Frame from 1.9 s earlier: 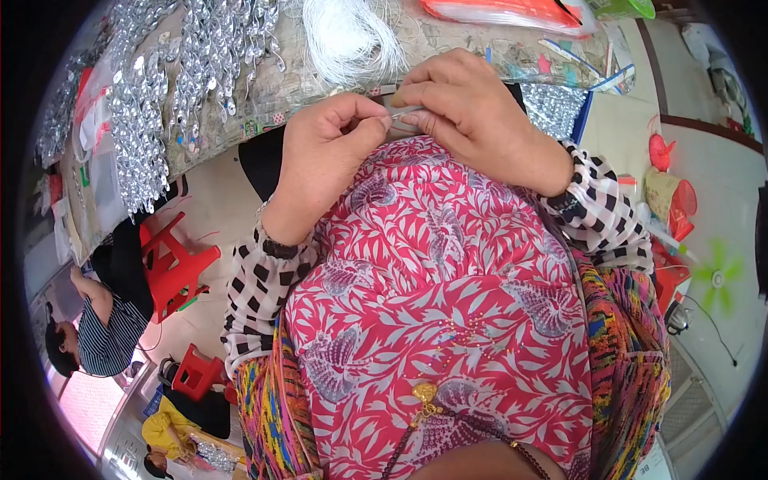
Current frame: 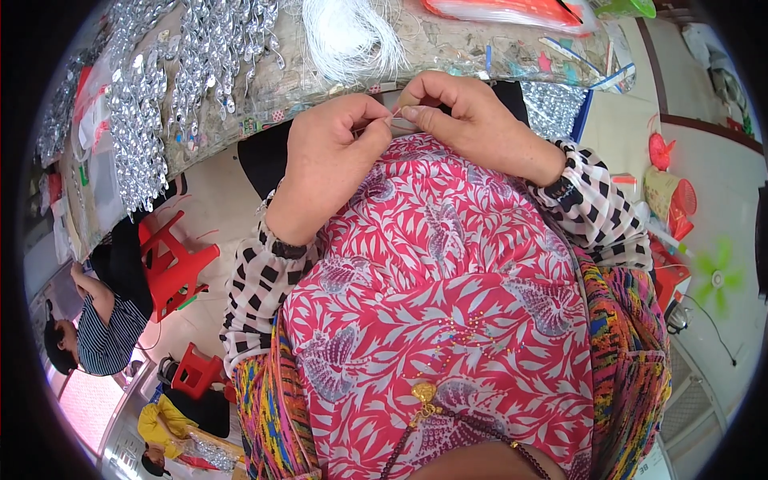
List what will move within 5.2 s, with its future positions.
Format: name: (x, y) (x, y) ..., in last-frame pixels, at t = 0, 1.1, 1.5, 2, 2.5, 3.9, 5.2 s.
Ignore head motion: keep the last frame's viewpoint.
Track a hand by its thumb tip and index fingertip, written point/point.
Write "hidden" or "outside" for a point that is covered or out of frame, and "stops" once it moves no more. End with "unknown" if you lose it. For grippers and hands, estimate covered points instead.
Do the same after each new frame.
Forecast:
thin white string: (395, 116) (389, 116) (396, 118) (374, 76) (357, 96) (413, 56) hidden
left hand: (384, 125)/(383, 120) (377, 122)/(378, 118) (373, 124)/(375, 122) (349, 105)/(357, 99) (348, 109)/(355, 105) (333, 141)/(335, 143) (120, 121)/(113, 117)
right hand: (409, 114)/(411, 114) (413, 119)/(396, 103) (420, 123)/(410, 118) (401, 97)/(382, 93) (391, 135)/(367, 120) outside (390, 121)/(382, 113)

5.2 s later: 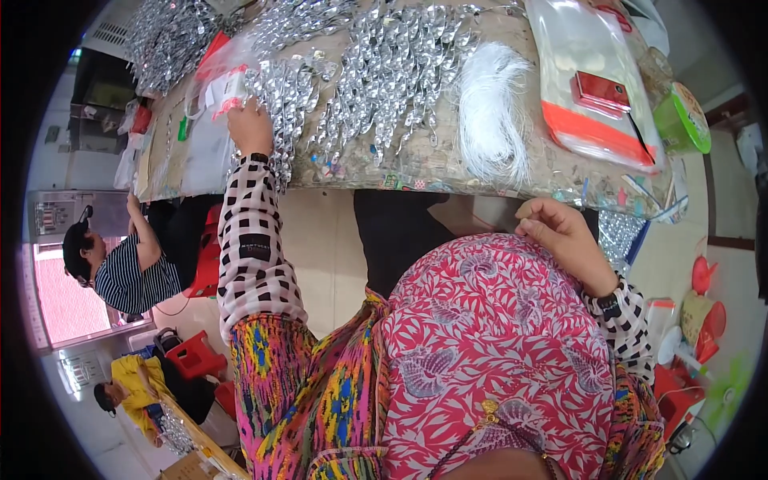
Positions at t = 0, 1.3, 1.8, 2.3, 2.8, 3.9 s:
twisted silver spiral strip: hidden (331, 88) (463, 215) (468, 207) (459, 213) (418, 241)
left hand: (261, 106)/(254, 97) (333, 96)/(325, 106) (412, 252)/(403, 251) (466, 235)/(459, 223) (460, 228)/(453, 231) (413, 244)/(416, 265)
right hand: (526, 226)/(521, 218) (521, 230)/(518, 229) (519, 190)/(512, 193) (490, 197)/(485, 205) (476, 204)/(472, 210) (455, 192)/(456, 196)

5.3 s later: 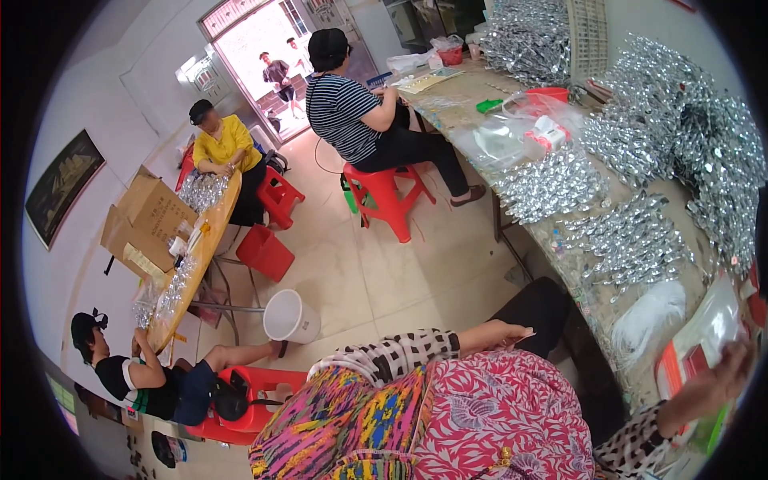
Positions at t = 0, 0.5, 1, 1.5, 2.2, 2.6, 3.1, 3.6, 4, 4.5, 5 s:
twisted silver spiral strip: (526, 332) (524, 333) (534, 327) (529, 291) (564, 319) (564, 321) (560, 310) (591, 300) (599, 300) (596, 293) (593, 311)
thin white string: hidden hidden hidden hidden hidden hidden hidden hidden (610, 305) (603, 316) (630, 316)
left hand: (533, 329)/(513, 342) (531, 328)/(514, 345) (541, 323)/(522, 342) (542, 272)/(548, 285) (559, 318)/(562, 321) (561, 331)/(565, 329) (558, 317)/(556, 325) (593, 313)/(595, 312) (599, 315)/(601, 316) (596, 312)/(596, 313) (602, 302)/(605, 315)
right hand: (742, 351)/(744, 335) (537, 350)/(534, 346) (556, 346)/(554, 341) (611, 349)/(609, 345) (632, 367)/(636, 362) (629, 357)/(632, 353) (610, 322)/(609, 314) (612, 321)/(613, 315) (610, 321)/(612, 316) (608, 326)/(610, 321) (637, 323)/(632, 320)

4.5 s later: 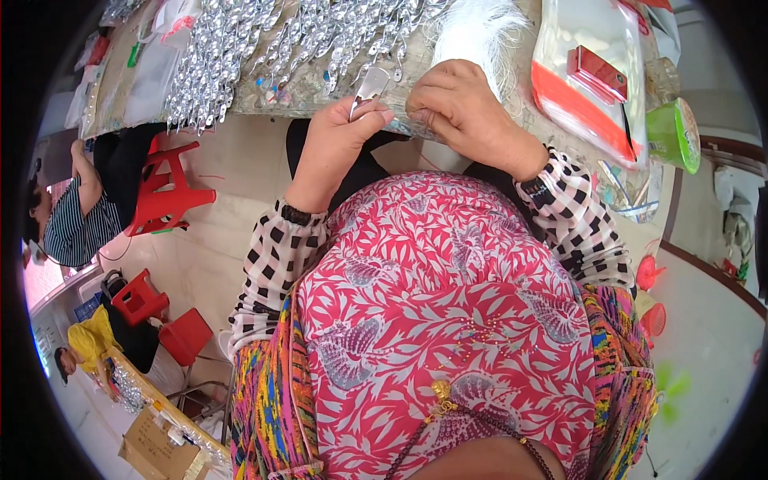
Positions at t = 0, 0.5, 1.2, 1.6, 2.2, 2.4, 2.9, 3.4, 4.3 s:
twisted silver spiral strip: (367, 94) (382, 118) (405, 98) (418, 104) (398, 103) (384, 95) (376, 130) (397, 126) (412, 124)
thin white string: (403, 110) (441, 93) (426, 95) (431, 103) (432, 102) (463, 104) (552, 134) (536, 143) (557, 157)
left hand: (389, 115)/(391, 112) (383, 99)/(406, 105) (398, 107)/(412, 98) (412, 117)/(416, 94) (400, 115)/(408, 89) (390, 105)/(397, 79) (490, 138)/(513, 128) (500, 148)/(524, 140) (511, 156)/(533, 148)
right hand: (423, 116)/(419, 109) (460, 95)/(450, 94) (438, 113)/(435, 118) (441, 109)/(437, 113) (452, 115)/(448, 118) (518, 123)/(514, 121) (585, 153)/(587, 139) (544, 151)/(546, 138) (584, 173)/(587, 169)

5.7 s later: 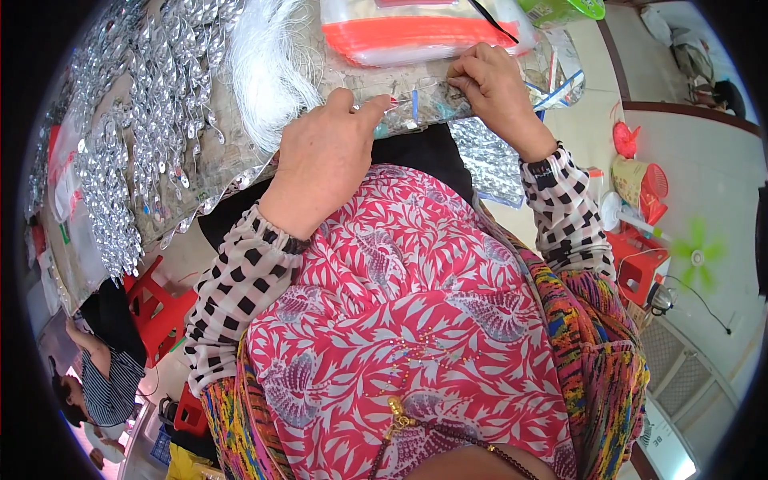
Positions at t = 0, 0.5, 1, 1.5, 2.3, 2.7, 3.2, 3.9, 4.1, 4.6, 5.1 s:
twisted silver spiral strip: (246, 179) (244, 183) (309, 156) hidden hidden hidden hidden hidden hidden hidden hidden
thin white string: (424, 88) (427, 81) (376, 112) (264, 195) (288, 144) (292, 163) (271, 159) (257, 177) (277, 201) (291, 214) (257, 167)
left hand: (361, 129)/(381, 104) (361, 127)/(376, 104) (311, 162)/(320, 144) (264, 223)/(289, 213) (274, 166)/(283, 162) (283, 170)/(287, 167) (250, 181)/(258, 174) (256, 186)/(263, 183) (265, 193)/(271, 193) (282, 207)/(288, 206) (248, 200)/(252, 200)
right hand: (459, 77)/(459, 72) (468, 70)/(469, 67) (434, 78)/(435, 73) (276, 165)/(258, 170) (295, 128)/(279, 110) (309, 160)/(297, 152) (285, 158)/(281, 172) (295, 195)/(272, 187) (287, 184)/(269, 168) (288, 200)/(258, 189) (268, 143)/(258, 109)

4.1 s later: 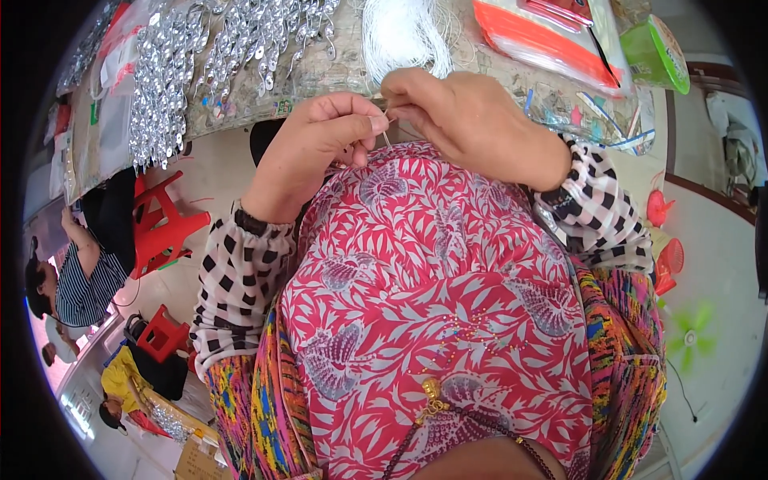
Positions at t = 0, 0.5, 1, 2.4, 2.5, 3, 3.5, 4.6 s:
thin white string: (385, 132) (393, 152) (375, 90) hidden hidden hidden hidden hidden
twisted silver spiral strip: hidden hidden hidden hidden hidden hidden (274, 40) (363, 116)
left hand: (376, 119)/(379, 123) (385, 141)/(390, 143) (348, 120)/(350, 122) (142, 60)/(139, 56) (153, 61)/(150, 56) (223, 36)/(219, 35) (279, 6)/(263, 29) (321, 167)/(315, 145)
right hand: (405, 119)/(395, 95) (397, 136)/(371, 111) (401, 71)/(401, 36) (469, 62)/(465, 56) (480, 68)/(476, 63) (456, 69)/(450, 64) (465, 93)/(460, 93) (412, 75)/(403, 77)

